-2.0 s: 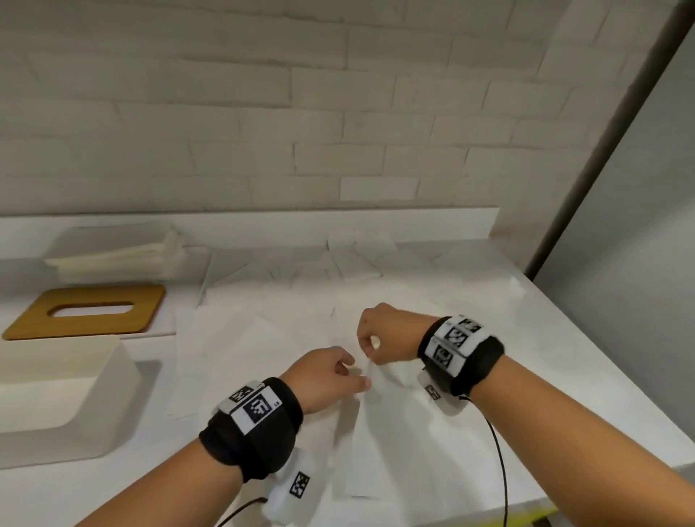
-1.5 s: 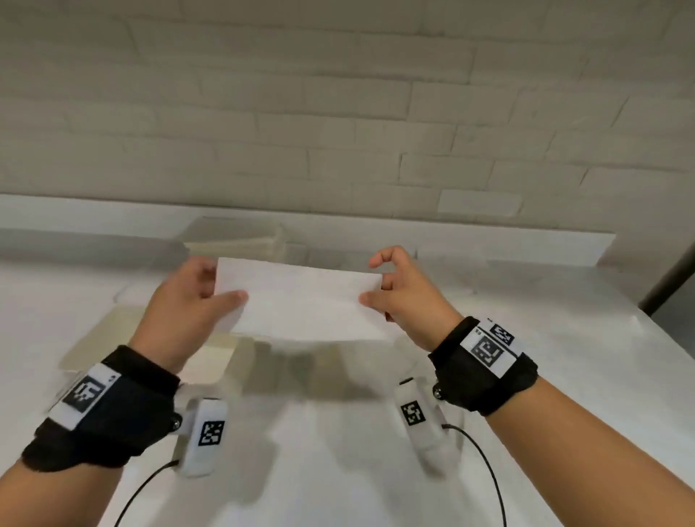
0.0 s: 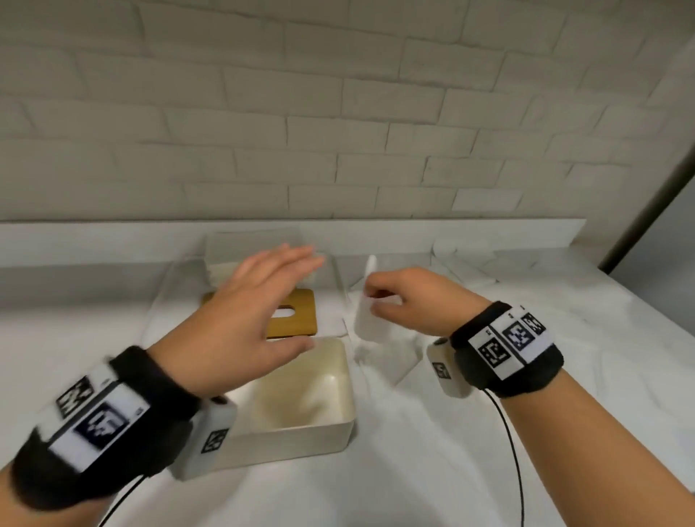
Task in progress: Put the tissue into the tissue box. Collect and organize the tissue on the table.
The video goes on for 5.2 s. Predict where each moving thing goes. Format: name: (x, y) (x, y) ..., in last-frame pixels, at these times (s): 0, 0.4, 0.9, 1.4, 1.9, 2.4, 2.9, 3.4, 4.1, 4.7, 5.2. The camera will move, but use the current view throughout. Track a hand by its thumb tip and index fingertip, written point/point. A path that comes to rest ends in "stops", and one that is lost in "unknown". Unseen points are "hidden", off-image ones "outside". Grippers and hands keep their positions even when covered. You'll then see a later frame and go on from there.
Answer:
white tissue: (375, 321) (282, 368) (287, 399) (287, 399) hidden hidden hidden hidden hidden hidden hidden
white tissue: hidden hidden hidden (400, 369) (308, 346) (266, 391) (313, 388) (313, 388) (313, 388) hidden hidden
bunch of white tissues: hidden hidden hidden hidden hidden hidden (422, 322) (426, 312) (478, 320) (487, 361) (550, 370)
left hand: (317, 346)/(332, 265) (232, 350)/(230, 344) (217, 374)/(216, 352) (324, 358)/(322, 336) (263, 305)/(244, 323) (208, 370)/(195, 386) (326, 351)/(319, 345) (465, 324)/(460, 325) (476, 304)/(485, 304) (475, 328)/(485, 330) (557, 348)/(570, 349)
right hand: (373, 305)/(367, 306) (336, 337)/(331, 316) (354, 337)/(356, 319) (421, 375)/(435, 372) (362, 357)/(356, 331) (322, 363)/(321, 358) (422, 322)/(441, 298) (432, 317)/(435, 301) (490, 320)/(475, 294) (572, 371)/(585, 369) (565, 327)/(565, 308)

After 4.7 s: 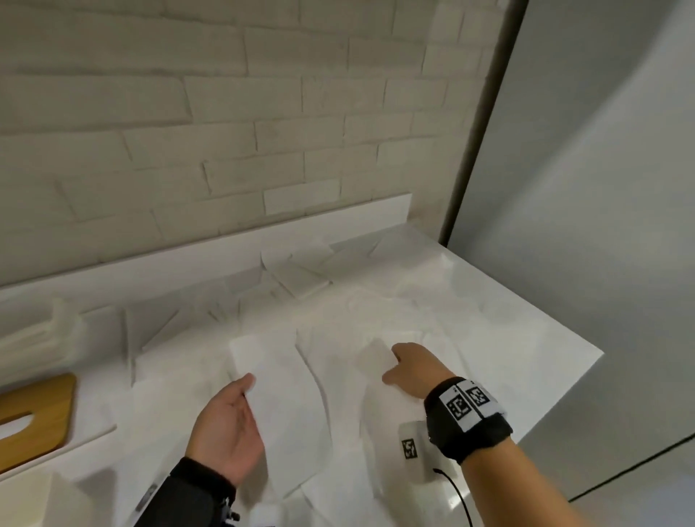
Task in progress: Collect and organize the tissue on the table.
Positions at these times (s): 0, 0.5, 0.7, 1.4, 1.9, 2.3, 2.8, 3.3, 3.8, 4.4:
bunch of white tissues: (282, 407) (349, 397) (366, 395) (404, 386) (375, 362) (349, 326) (373, 333) (386, 371) (389, 366) (377, 353)
left hand: (256, 376)/(280, 367) (345, 372)/(365, 363) (354, 376)/(364, 366) (383, 356)/(397, 352) (354, 336)/(366, 331) (325, 335)/(359, 320) (365, 323)/(374, 316) (353, 346)/(366, 340) (359, 347)/(366, 337) (357, 344)/(365, 330)
right hand: (384, 377)/(392, 373) (352, 342)/(359, 315) (445, 328)/(469, 316) (471, 336)/(470, 334) (429, 290)/(420, 293) (337, 346)/(332, 330) (363, 323)/(377, 329) (384, 350)/(378, 326) (484, 383)/(487, 371) (366, 355)/(377, 299)

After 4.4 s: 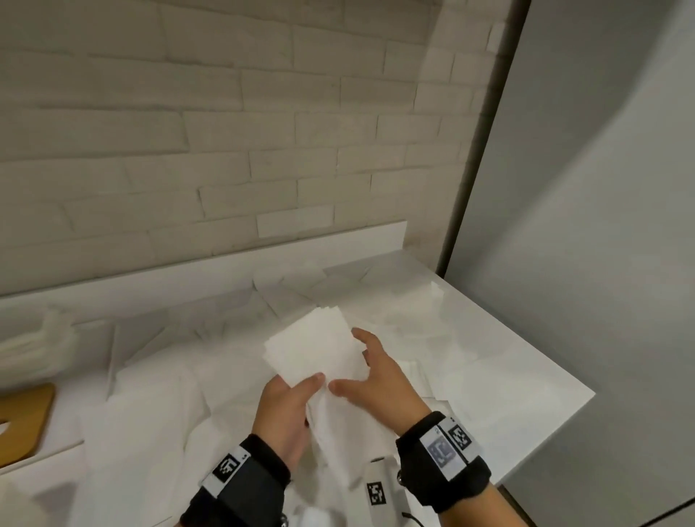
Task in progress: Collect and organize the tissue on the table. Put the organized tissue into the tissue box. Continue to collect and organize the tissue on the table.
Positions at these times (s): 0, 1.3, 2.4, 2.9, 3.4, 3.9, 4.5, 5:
bunch of white tissues: (326, 380) (140, 399) outside outside outside outside outside hidden
white tissue: hidden hidden (49, 473) (49, 473) (9, 464) outside outside hidden
left hand: (322, 370)/(332, 356) (116, 350)/(46, 289) outside outside outside outside outside/(172, 491) outside
right hand: (330, 381)/(348, 325) (241, 401)/(227, 369) outside (80, 419)/(104, 426) (80, 434)/(78, 431) outside (316, 523)/(315, 479) outside

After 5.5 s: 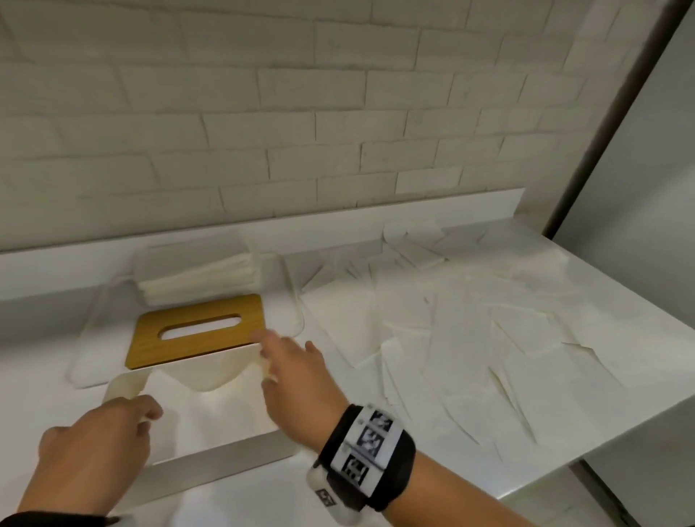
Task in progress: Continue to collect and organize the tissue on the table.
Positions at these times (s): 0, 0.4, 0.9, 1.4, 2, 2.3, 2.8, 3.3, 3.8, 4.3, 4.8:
white tissue: (407, 380) (407, 380) (290, 312) (214, 408) (193, 418) (193, 418) (193, 418) (193, 418) (193, 418) (193, 418) hidden
bunch of white tissues: hidden hidden hidden hidden (400, 336) (389, 288) (382, 340) (417, 321) (480, 280) (484, 291) (379, 275)
left hand: (131, 440)/(153, 437) (188, 406)/(184, 442) (208, 372)/(152, 277) (150, 419)/(137, 379) (244, 391)/(246, 379) (364, 337)/(346, 314) (381, 339)/(389, 323) (419, 315)/(420, 306) (468, 289)/(437, 259) (461, 302)/(454, 278) (310, 261)/(269, 218)
right hand: (272, 376)/(251, 332) (371, 342)/(385, 341) (328, 288)/(325, 283) (275, 365)/(260, 341) (394, 318)/(413, 320) (408, 281)/(407, 271) (467, 311)/(486, 338) (450, 295)/(442, 283) (498, 286)/(494, 273) (486, 311)/(487, 289) (413, 300)/(406, 280)

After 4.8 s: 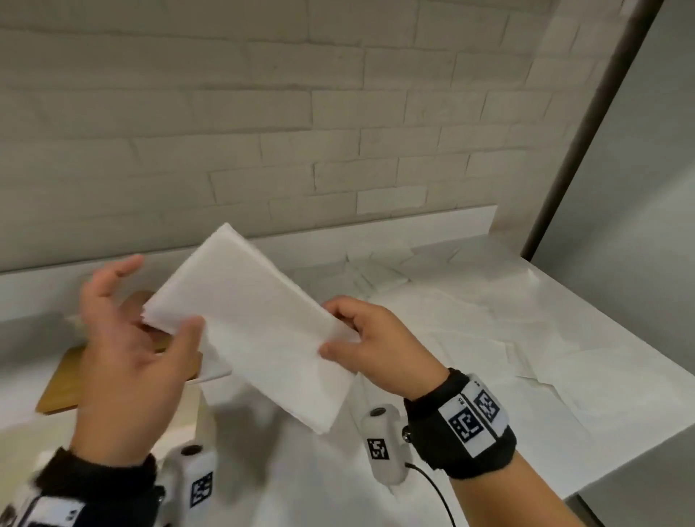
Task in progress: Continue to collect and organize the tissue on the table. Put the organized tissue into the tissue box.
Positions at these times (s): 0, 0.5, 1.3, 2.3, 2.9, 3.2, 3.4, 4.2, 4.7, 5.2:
bunch of white tissues: (261, 326) (102, 460) (129, 472) hidden hidden hidden hidden hidden hidden hidden
bunch of white tissues: hidden hidden (285, 357) (418, 354) (441, 352) (466, 363) (457, 361) (448, 329) (451, 314) (444, 308)
white tissue: hidden hidden hidden (621, 379) (621, 379) (602, 309) (536, 318) hidden hidden hidden
left hand: (191, 308)/(133, 263) outside/(21, 503) (81, 462)/(103, 479) (430, 366)/(420, 339) (453, 342)/(459, 333) (467, 344)/(478, 340) (464, 325)/(455, 324) (440, 319)/(448, 311) (470, 312)/(474, 303) (442, 318)/(429, 286)
right hand: (321, 347)/(312, 325) (189, 415)/(162, 411) (283, 364)/(306, 348) (436, 378)/(435, 344) (606, 386)/(592, 362) (609, 321)/(588, 305) (538, 312)/(519, 291) (489, 309)/(488, 307) (474, 315)/(475, 290) (476, 304)/(470, 304)

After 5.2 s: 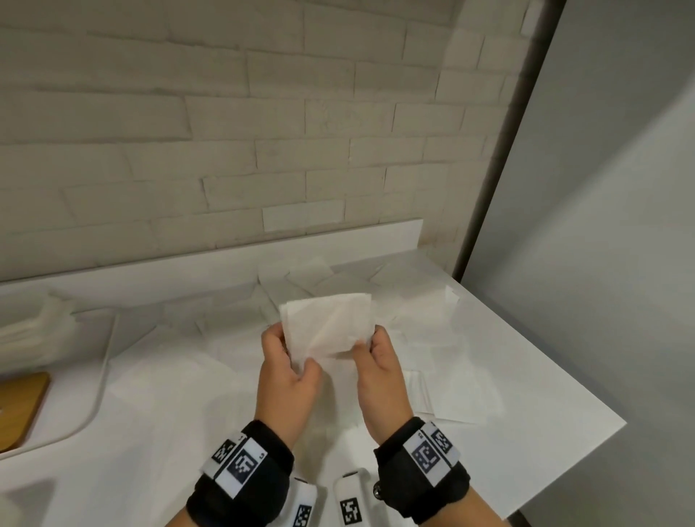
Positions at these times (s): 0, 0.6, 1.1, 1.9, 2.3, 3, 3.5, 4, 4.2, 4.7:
bunch of white tissues: (328, 342) (324, 361) (178, 367) outside outside outside hidden hidden hidden hidden
white tissue: hidden hidden hidden hidden (216, 457) outside outside outside outside hidden
white tissue: hidden hidden hidden hidden hidden hidden hidden (213, 465) (206, 462) outside
left hand: (313, 359)/(295, 322) (316, 378)/(302, 340) (90, 345)/(16, 293) outside outside outside outside outside outside outside
right hand: (353, 340)/(346, 340) (342, 376)/(339, 343) (255, 384)/(253, 350) outside (215, 435)/(207, 407) outside outside (207, 431)/(255, 424) (219, 436)/(252, 416) outside

